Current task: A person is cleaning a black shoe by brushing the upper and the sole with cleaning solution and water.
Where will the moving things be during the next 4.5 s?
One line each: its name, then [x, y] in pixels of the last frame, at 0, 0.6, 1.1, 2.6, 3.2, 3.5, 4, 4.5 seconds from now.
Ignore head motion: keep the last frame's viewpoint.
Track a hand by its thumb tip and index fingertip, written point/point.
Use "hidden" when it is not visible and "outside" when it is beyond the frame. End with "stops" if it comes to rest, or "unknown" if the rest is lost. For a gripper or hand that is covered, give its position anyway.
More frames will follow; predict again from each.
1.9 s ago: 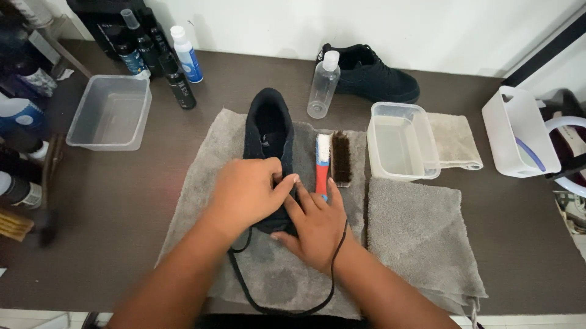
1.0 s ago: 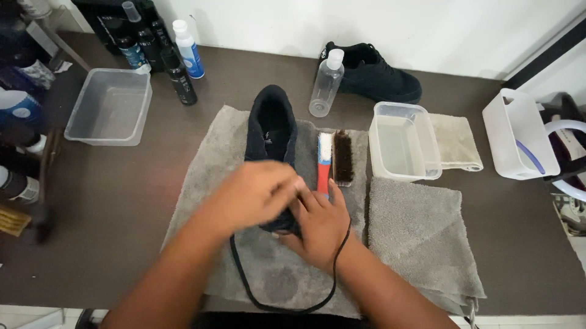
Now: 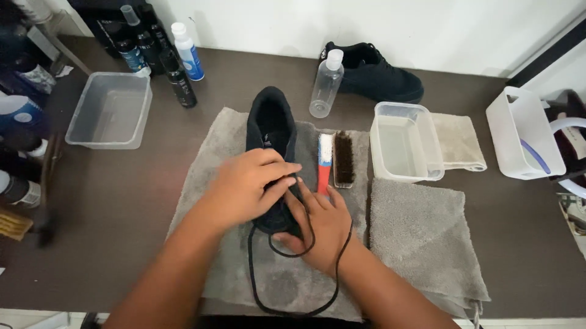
black shoe: [272, 146] [272, 152] [271, 156] stops
black shoelace: [260, 302] [283, 268] [278, 273] [281, 296] [276, 286] stops
left hand: [290, 180]/[296, 171] [300, 204]/[303, 208] [303, 219]/[313, 224] [317, 256]/[331, 261] [263, 171]/[266, 169] [261, 177]/[268, 168] [261, 174]/[262, 174] [259, 183]/[260, 178]
right hand: [274, 236]/[286, 188] [279, 241]/[290, 204] [284, 233]/[290, 191] [291, 220]/[288, 186] [278, 238]/[285, 182] [277, 238]/[285, 182] [279, 237]/[285, 182] [278, 237]/[280, 186]

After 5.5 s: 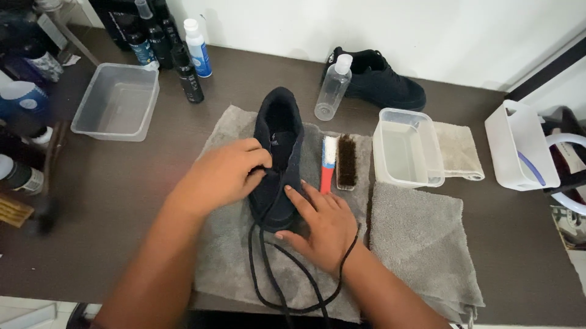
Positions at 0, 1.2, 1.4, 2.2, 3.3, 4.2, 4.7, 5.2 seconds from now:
black shoelace: [275, 280] [276, 282] [280, 287] [289, 287] [293, 264] [288, 264] stops
left hand: [261, 170]/[263, 170] [266, 171]/[258, 181] [267, 189]/[256, 199] [266, 174]/[252, 190] [273, 193]/[260, 210] [269, 185]/[261, 200] [277, 189]/[260, 207] [270, 196]/[260, 211]

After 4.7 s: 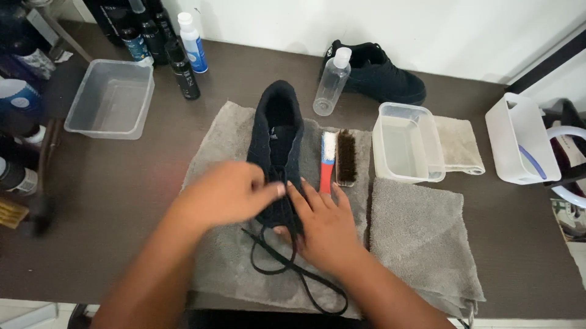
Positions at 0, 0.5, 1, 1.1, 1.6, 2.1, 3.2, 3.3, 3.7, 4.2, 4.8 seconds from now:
left hand: [276, 186]/[259, 205] [269, 193]/[259, 209] [274, 187]/[258, 202] [266, 169]/[255, 184] [274, 199]/[256, 213] [271, 204]/[256, 226] [275, 171]/[291, 154] [279, 171]/[289, 154] [250, 194]/[269, 179] [283, 177]/[284, 174] [295, 173]/[282, 177]

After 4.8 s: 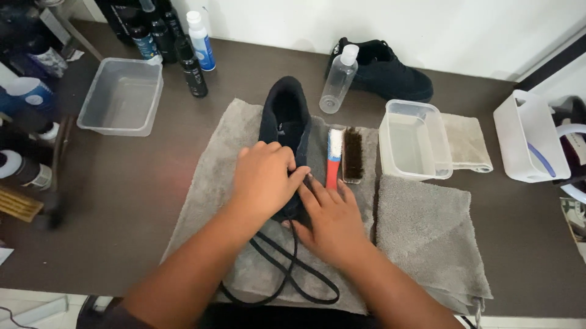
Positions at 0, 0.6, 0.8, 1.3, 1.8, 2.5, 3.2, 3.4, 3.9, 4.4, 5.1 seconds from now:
black shoelace: [289, 265] [291, 262] [290, 262] [290, 262] [289, 262] [288, 262] [284, 261] [284, 260] [282, 257] [276, 254] [266, 256]
left hand: [302, 170]/[289, 174] [296, 172]/[284, 176] [303, 174]/[289, 172] [299, 169]/[284, 180] [293, 171]/[277, 182] [306, 172]/[290, 176] [300, 174]/[288, 184] [303, 168]/[290, 178] [304, 184]/[288, 197] [304, 177]/[295, 187] [297, 167]/[284, 181]

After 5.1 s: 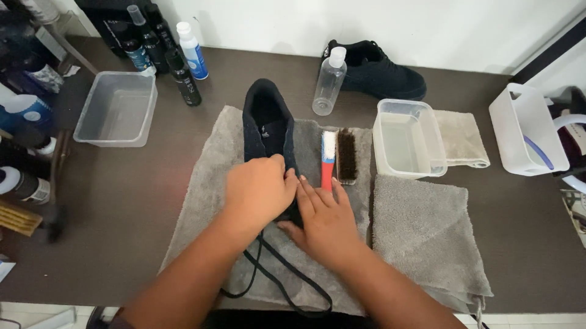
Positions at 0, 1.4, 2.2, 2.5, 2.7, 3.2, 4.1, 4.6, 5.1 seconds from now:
black shoelace: [261, 260] [287, 270] [287, 270] [303, 289] [267, 232] [276, 256] [280, 262] [284, 264] [278, 258]
left hand: [289, 170]/[277, 184] [334, 242]/[330, 244] [298, 186]/[306, 185] [342, 273]/[349, 279] [345, 313]/[353, 319] [270, 165]/[259, 164] [274, 174]/[273, 191] [288, 187]/[287, 199] [276, 168]/[279, 183]
right hand: [282, 224]/[297, 185] [294, 224]/[297, 190] [282, 224]/[299, 188] [303, 216]/[296, 183] [282, 223]/[297, 178] [286, 224]/[297, 178] [283, 224]/[284, 181] [285, 226]/[286, 193] [282, 228]/[285, 185]

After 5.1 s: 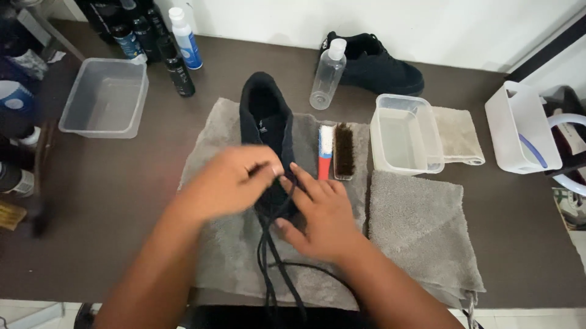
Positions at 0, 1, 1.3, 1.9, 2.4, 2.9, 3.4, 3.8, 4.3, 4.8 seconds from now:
black shoelace: [275, 256] [273, 261] [280, 260] [294, 257] [278, 249] [286, 248] [292, 249] [288, 250] [321, 252] [277, 260]
left hand: [273, 163]/[276, 179] [260, 177]/[259, 163] [256, 175]/[254, 163] [258, 173]/[256, 166] [248, 166]/[254, 163] [250, 166]/[255, 163] stops
right hand: [278, 224]/[281, 180] [291, 174]/[302, 185] [313, 163]/[325, 174] [355, 225]/[357, 232] [271, 187]/[279, 179] [289, 178]/[302, 178] [331, 171]/[348, 172] [283, 173]/[298, 176] [366, 157]/[382, 172] [280, 175]/[297, 158]

